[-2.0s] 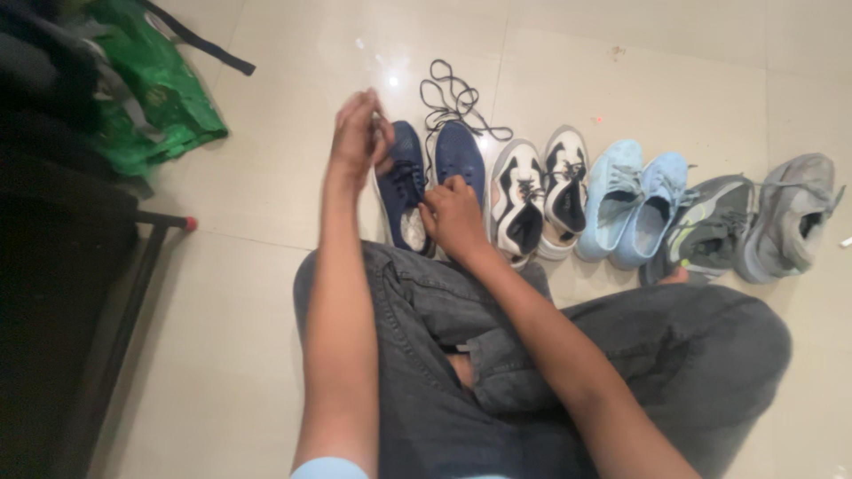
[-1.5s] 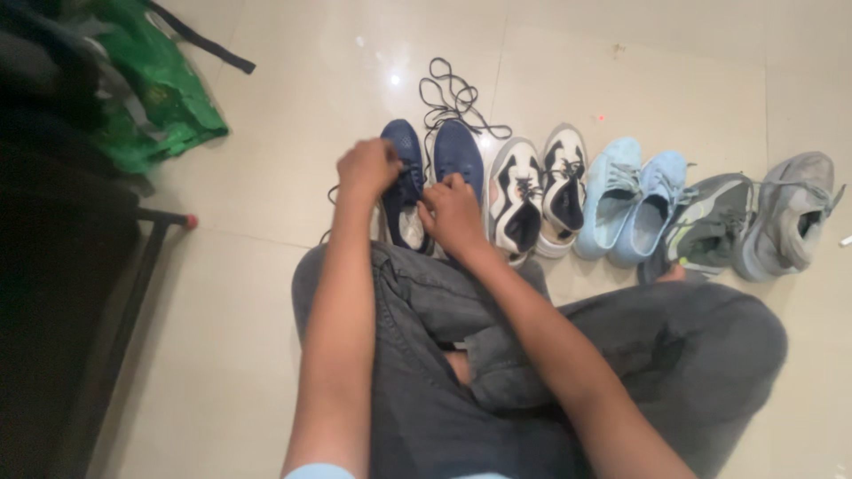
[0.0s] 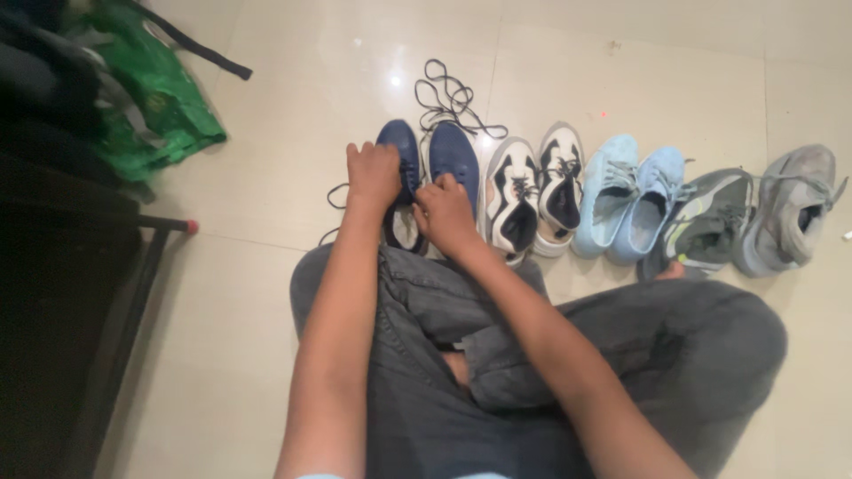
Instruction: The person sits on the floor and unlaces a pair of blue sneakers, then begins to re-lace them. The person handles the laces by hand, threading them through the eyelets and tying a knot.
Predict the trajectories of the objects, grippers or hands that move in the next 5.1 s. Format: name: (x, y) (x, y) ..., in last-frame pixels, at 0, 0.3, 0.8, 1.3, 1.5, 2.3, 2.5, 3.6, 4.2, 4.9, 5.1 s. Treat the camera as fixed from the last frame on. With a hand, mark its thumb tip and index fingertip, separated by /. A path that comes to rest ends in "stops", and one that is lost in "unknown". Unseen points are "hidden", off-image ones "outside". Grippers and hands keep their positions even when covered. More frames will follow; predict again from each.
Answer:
black shoelace: (405, 172) (399, 174) (402, 174) (403, 170) (402, 173) (408, 175) (405, 165) (409, 167) (406, 160) (407, 124) (402, 128)
left hand: (389, 168)/(390, 158) (382, 173)/(382, 174) (386, 177)/(391, 175) (388, 171)/(390, 163) (388, 175)/(388, 171) (400, 168)/(400, 166) (396, 155)/(398, 150) (381, 104)/(385, 77) (363, 103)/(358, 70) (330, 101)/(336, 65) (329, 102)/(331, 58)

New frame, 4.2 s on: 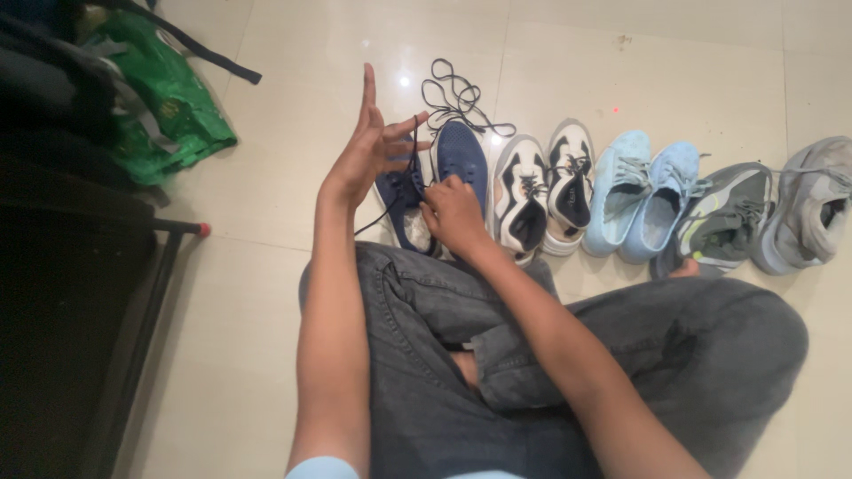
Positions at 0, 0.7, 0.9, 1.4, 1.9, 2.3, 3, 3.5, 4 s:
black shoelace: (413, 160) (413, 123) (408, 127) (399, 133) (401, 151) (387, 177) (347, 167) (387, 168) (357, 159)
left hand: (367, 103)/(363, 69) (334, 102)/(341, 64) (333, 103)/(335, 57) (369, 101)/(337, 65) (307, 79)/(364, 61) (342, 124)/(306, 94) (394, 181)/(378, 177) (364, 131)/(356, 137) (400, 173)/(397, 168)

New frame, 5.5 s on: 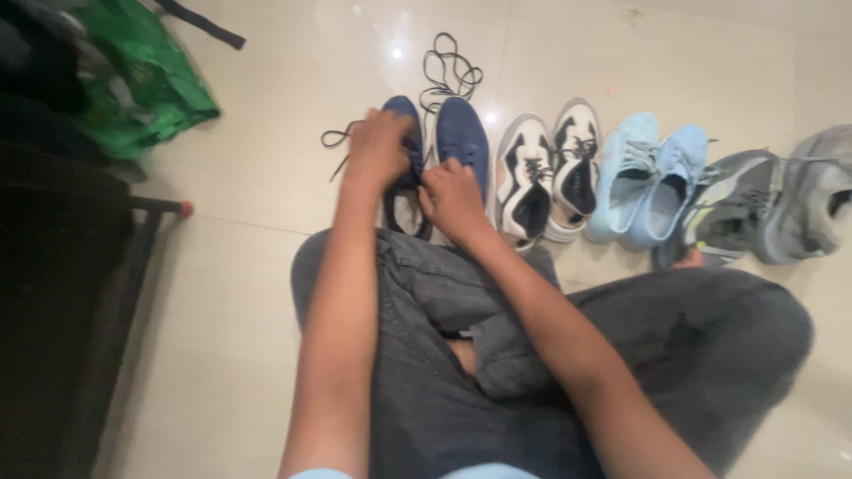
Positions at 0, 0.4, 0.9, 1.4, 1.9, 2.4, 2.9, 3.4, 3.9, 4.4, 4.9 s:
black shoelace: (347, 136) (349, 143) (328, 148) (338, 143) (344, 144) (338, 150) (359, 143) (324, 138) (337, 149) stops
left hand: (398, 147)/(405, 126) (394, 149)/(399, 137) (369, 120)/(366, 110) (394, 145)/(407, 136) (404, 149)/(412, 147) (387, 136)/(391, 127) (296, 104)/(302, 99) (379, 106)/(373, 86) (395, 148)/(403, 146) (384, 122)/(388, 121) (380, 125)/(385, 127)

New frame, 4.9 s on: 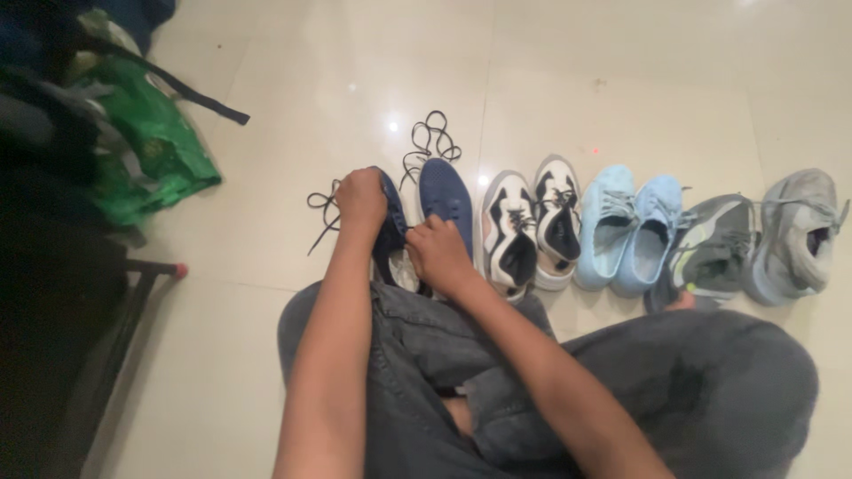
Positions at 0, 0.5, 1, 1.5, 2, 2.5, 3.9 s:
black shoelace: (328, 208) (330, 210) (344, 211) (325, 198) (359, 227) (319, 170) (342, 170)
left hand: (372, 182)/(376, 184) (370, 175)/(373, 178) (313, 170)/(273, 144) (386, 201)/(390, 195) (412, 135)/(408, 144) (389, 187)/(393, 180) (362, 211)/(371, 194)

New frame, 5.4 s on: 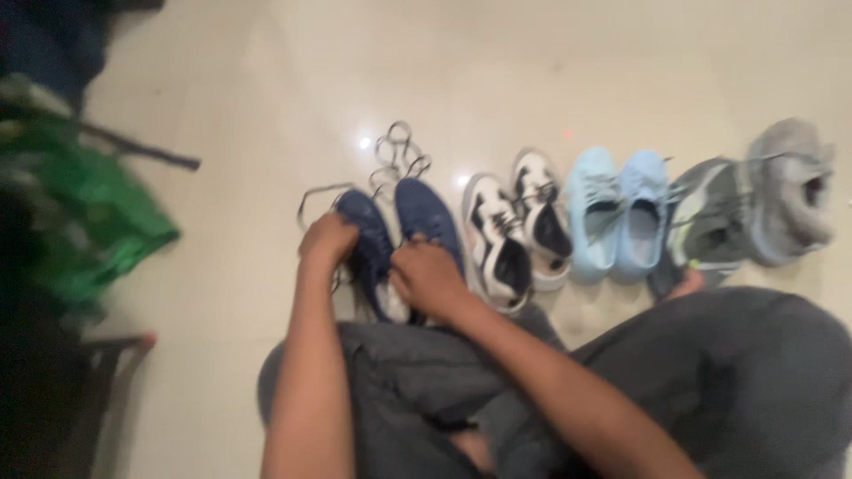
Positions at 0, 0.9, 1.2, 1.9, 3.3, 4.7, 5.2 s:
black shoelace: (319, 197) (309, 209) (312, 209) (317, 208) (318, 212) (327, 208) (330, 212)
left hand: (348, 229)/(345, 227) (358, 228)/(339, 242) (346, 221)/(345, 231) (309, 199)/(316, 206) (369, 261)/(358, 262) (386, 238)/(375, 242) (397, 257)/(386, 253)
right hand: (393, 274)/(401, 271) (392, 277)/(403, 274) (393, 279)/(403, 276) (396, 283)/(401, 277) (367, 233)/(363, 230) (369, 227)/(387, 224) (384, 184)/(394, 185)

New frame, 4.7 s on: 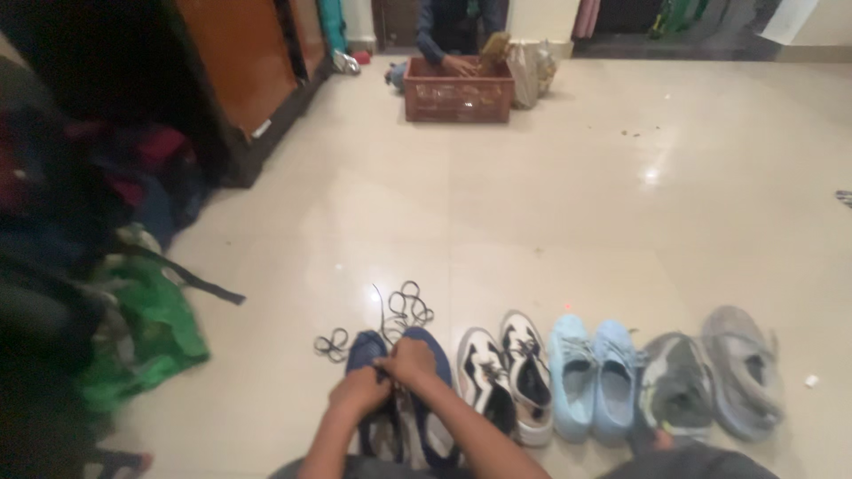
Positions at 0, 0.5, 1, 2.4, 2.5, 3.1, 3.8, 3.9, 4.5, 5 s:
black shoelace: (341, 343) (342, 348) (343, 342) (345, 342) (347, 340) (344, 340) (343, 341) (343, 341) (350, 335) (377, 322)
left hand: (388, 377)/(377, 382) (395, 398)/(385, 394) (392, 392)/(381, 389) (401, 387)/(385, 383) (402, 390)/(388, 382) (404, 393)/(389, 388) (401, 394)/(390, 384) (402, 394)/(391, 385) (411, 400)/(402, 394) (416, 397)/(404, 392)
right hand: (374, 365)/(390, 364) (391, 328)/(400, 330) (376, 363)/(401, 360) (385, 364)/(406, 370) (384, 363)/(404, 364) (398, 289)/(402, 289) (428, 376)/(426, 363) (424, 370)/(423, 359) (375, 316)/(373, 317) (400, 313)/(396, 304)

